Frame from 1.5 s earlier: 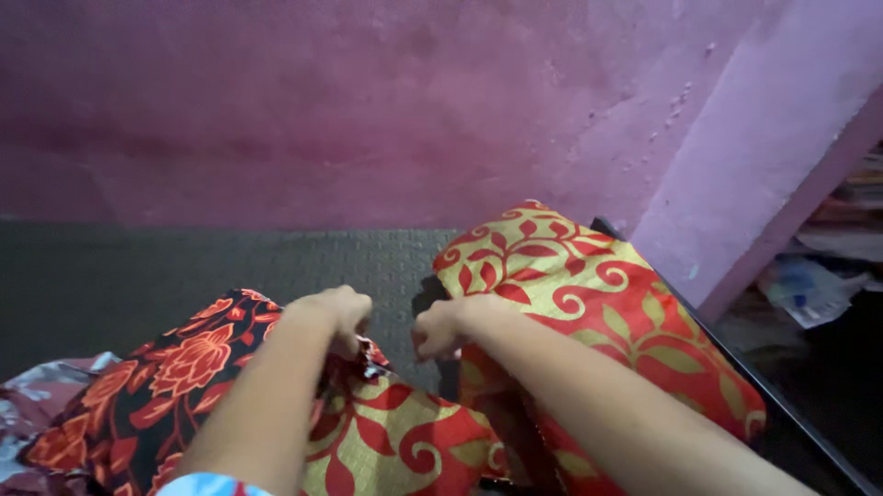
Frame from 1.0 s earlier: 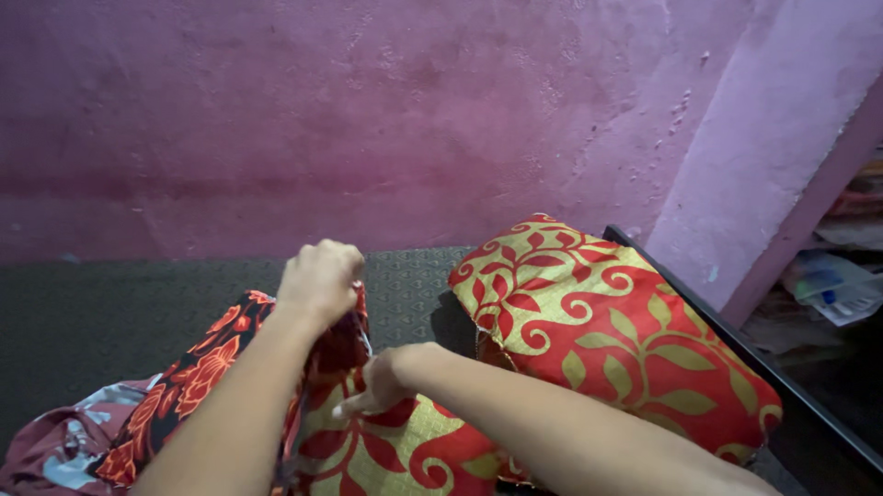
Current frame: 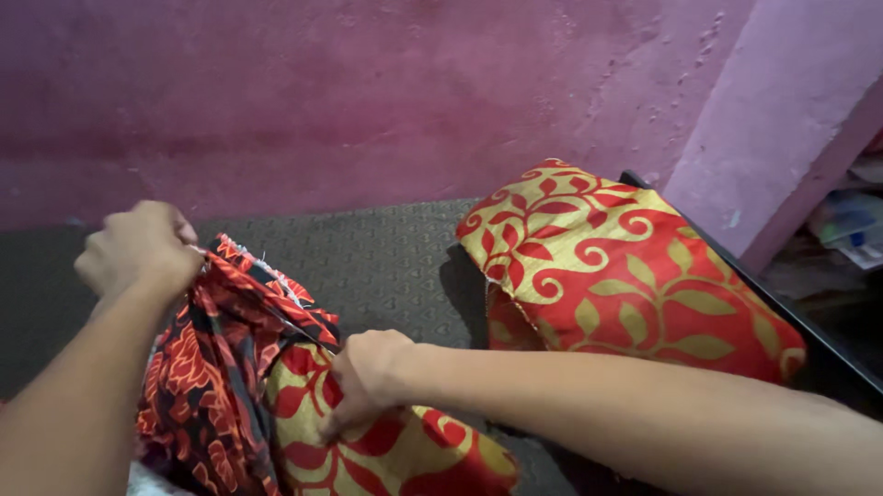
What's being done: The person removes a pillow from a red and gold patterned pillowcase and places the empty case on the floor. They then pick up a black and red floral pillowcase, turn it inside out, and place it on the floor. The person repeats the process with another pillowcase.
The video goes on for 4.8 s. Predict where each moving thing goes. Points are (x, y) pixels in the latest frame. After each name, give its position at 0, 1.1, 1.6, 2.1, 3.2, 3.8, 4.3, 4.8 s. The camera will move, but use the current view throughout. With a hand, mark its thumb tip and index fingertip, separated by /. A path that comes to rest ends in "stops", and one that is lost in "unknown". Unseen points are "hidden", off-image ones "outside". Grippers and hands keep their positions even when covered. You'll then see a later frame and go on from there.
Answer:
black and red floral pillowcase: (214, 372) (241, 355) (209, 385) (258, 390) (241, 360) (252, 347) (249, 336) (251, 357)
red and gold leaf-patterned pillow: (379, 441) outside (358, 482) (394, 452) (410, 414) (396, 409) (337, 411) (347, 371)
left hand: (188, 249)/(184, 238) (264, 331)/(259, 302) (286, 339)/(246, 327) (276, 284)/(278, 265) (365, 444)/(369, 380) (334, 411)/(370, 358) (123, 368)/(155, 332) (237, 345)/(219, 307)
right hand: (323, 446)/(365, 404) outside/(312, 446) (283, 477)/(333, 417) (338, 414)/(383, 377) outside outside outside (371, 380)/(348, 376)

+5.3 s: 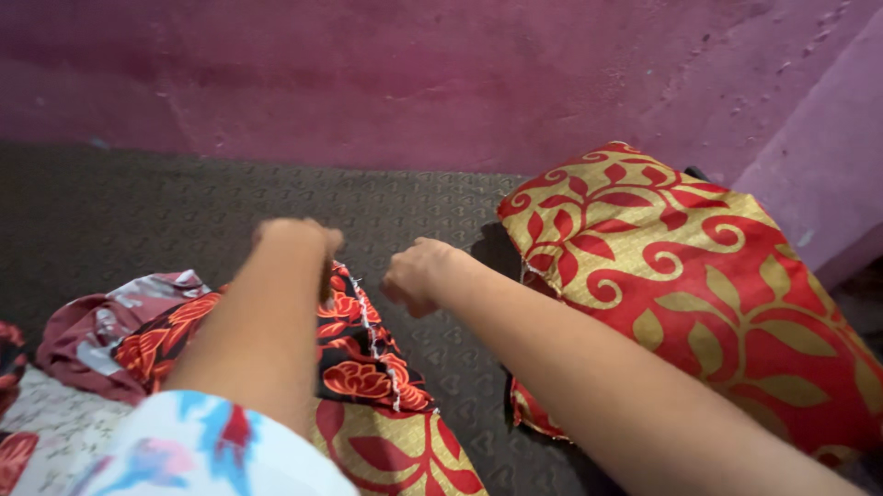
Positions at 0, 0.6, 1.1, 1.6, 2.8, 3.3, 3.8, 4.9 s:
black and red floral pillowcase: (331, 344) (259, 320) (318, 283) (351, 283) (338, 309) (367, 330) (359, 326) (373, 277)
red and gold leaf-patterned pillow: (386, 452) (386, 452) (386, 452) (386, 452) (386, 452) outside outside (382, 425)
left hand: (321, 298)/(329, 250) (354, 333)/(358, 312) (393, 287)/(398, 277) (396, 308)/(412, 279) (316, 269)/(324, 258) (216, 425)/(190, 411) (303, 384)/(281, 407) (384, 323)/(363, 329)
right hand: (422, 312)/(403, 302) (438, 309)/(427, 301) (408, 333)/(402, 246) (416, 320)/(416, 283) (388, 307)/(392, 279) outside outside/(303, 489) (407, 334)/(400, 296)

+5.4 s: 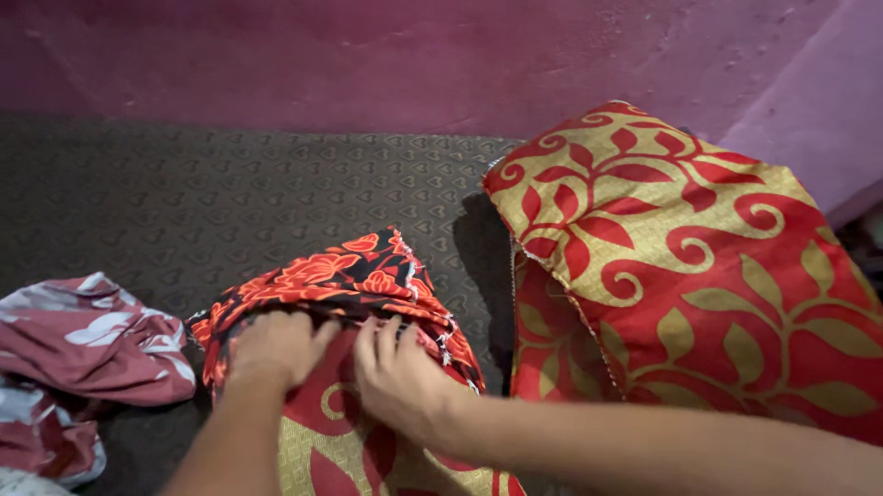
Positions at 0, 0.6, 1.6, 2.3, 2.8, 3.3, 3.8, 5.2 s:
black and red floral pillowcase: (331, 282) (318, 279) (340, 312) (321, 324) (321, 324) (404, 332) (411, 346) (376, 171)
red and gold leaf-patterned pillow: (359, 441) (379, 423) (379, 423) (385, 449) (375, 445) (384, 471) (384, 471) (499, 435)
left hand: (332, 327)/(300, 330) (321, 304)/(300, 281) (174, 311)/(179, 289) (515, 376)/(536, 354) (443, 315)/(447, 293) (374, 315)/(359, 291) (349, 349)/(344, 306) (428, 214)/(386, 224)
right hand: (380, 381)/(368, 335) (392, 344)/(394, 320) (414, 370)/(405, 328) (437, 467)/(448, 364) (433, 424)/(482, 367) (458, 376)/(442, 366) (461, 382)/(468, 377) (427, 361)/(438, 267)

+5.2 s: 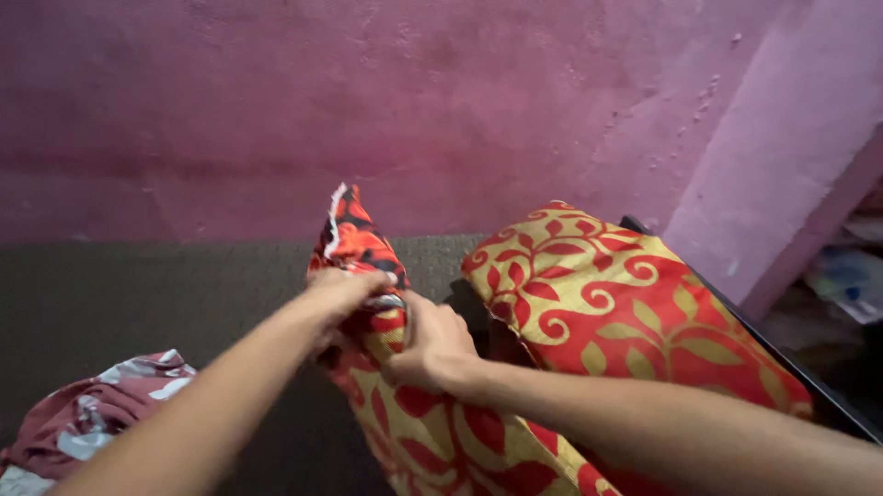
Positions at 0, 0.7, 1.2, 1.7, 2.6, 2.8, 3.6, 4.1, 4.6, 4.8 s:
black and red floral pillowcase: (353, 255) (285, 438) (264, 403) (267, 377) (330, 352) (329, 345) (266, 419) (263, 419) (257, 406) (239, 328)
red and gold leaf-patterned pillow: (441, 420) (395, 492) outside (361, 474) (342, 466) (339, 470) (383, 474) (374, 470) (400, 434) (405, 419)
left hand: (391, 280)/(366, 291) (307, 425)/(311, 372) (327, 495)/(346, 417) (314, 394)/(344, 389) (320, 330)/(346, 289) (311, 318)/(358, 281) (353, 314)/(343, 320) (328, 318)/(345, 327) (262, 334)/(256, 342) (225, 241)/(231, 246)
right hand: (390, 372)/(398, 313) (353, 405)/(345, 387) (401, 431)/(394, 422) (375, 420)/(401, 390) (328, 467)/(352, 425) outside/(372, 473) (345, 389)/(361, 360) (315, 383)/(333, 324) (415, 384)/(426, 347) (431, 356)/(448, 326)

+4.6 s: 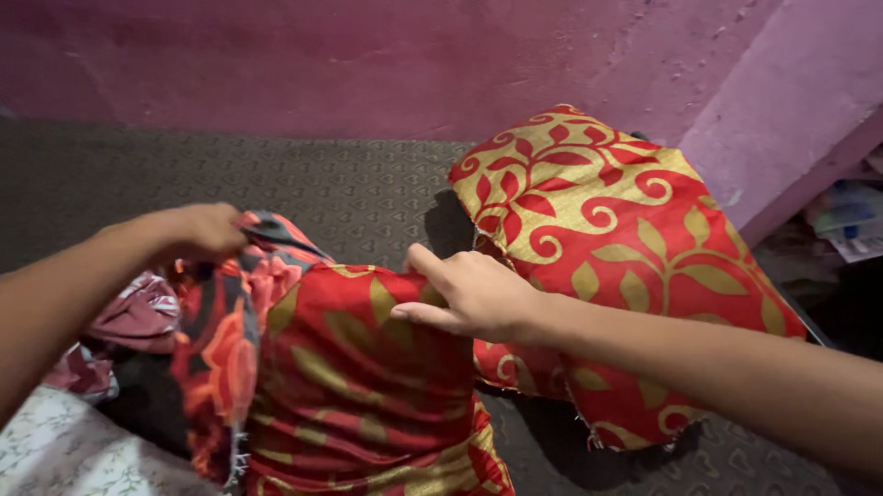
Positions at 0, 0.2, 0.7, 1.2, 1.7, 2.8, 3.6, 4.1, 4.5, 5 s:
black and red floral pillowcase: (228, 324) (205, 239) outside (289, 76) (351, 141) (339, 162) (367, 180) (347, 141) (320, 129) (325, 161)
red and gold leaf-patterned pillow: (366, 386) (378, 360) (418, 249) stops
left hand: (234, 248)/(227, 256) (182, 136)/(191, 142) outside outside (256, 8)/(322, 27) (335, 102)/(328, 113) (380, 122)/(378, 130) (323, 64)/(327, 72) (269, 21)/(299, 25) (338, 59)/(339, 61)
right hand: (400, 313)/(415, 272) (420, 283)/(441, 252) outside (365, 56)/(342, 75) (438, 161)/(444, 175) (415, 16)/(409, 14) (439, 8)/(462, 16) (433, 29)/(467, 11) (359, 8)/(367, 23) (389, 29)/(383, 39)

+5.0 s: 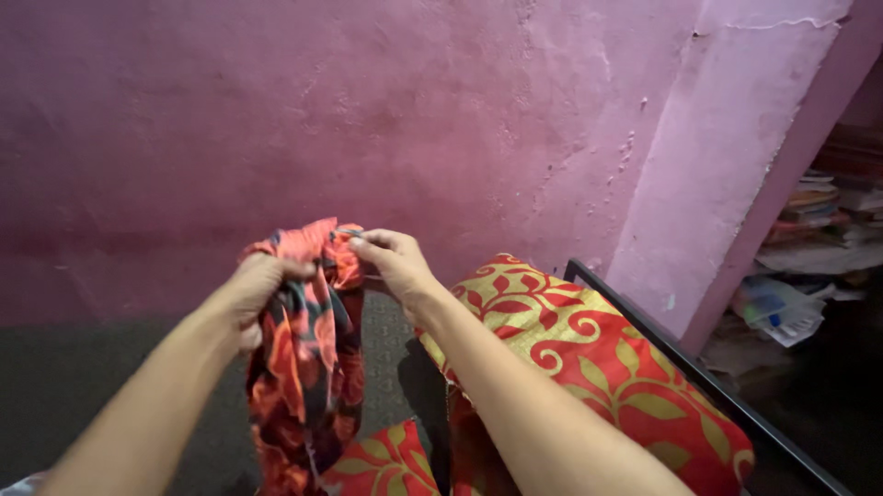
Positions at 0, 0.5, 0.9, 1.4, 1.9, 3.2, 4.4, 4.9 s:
black and red floral pillowcase: (306, 351) (330, 356) (298, 336) (299, 353) (297, 351) (303, 374) (322, 327) (311, 389)
left hand: (315, 268)/(316, 268) (336, 289)/(339, 285) (296, 281)/(292, 275) (324, 282)/(311, 285) (301, 283)/(281, 296) (280, 335)/(237, 336) (168, 184)/(162, 202) (251, 266)/(239, 254)
right hand: (355, 242)/(350, 248) (371, 252)/(384, 260) (365, 298)/(361, 286) (333, 292)/(340, 290) (333, 293)/(332, 283) (333, 228)/(358, 208) (420, 273)/(415, 250) (346, 288)/(336, 230)

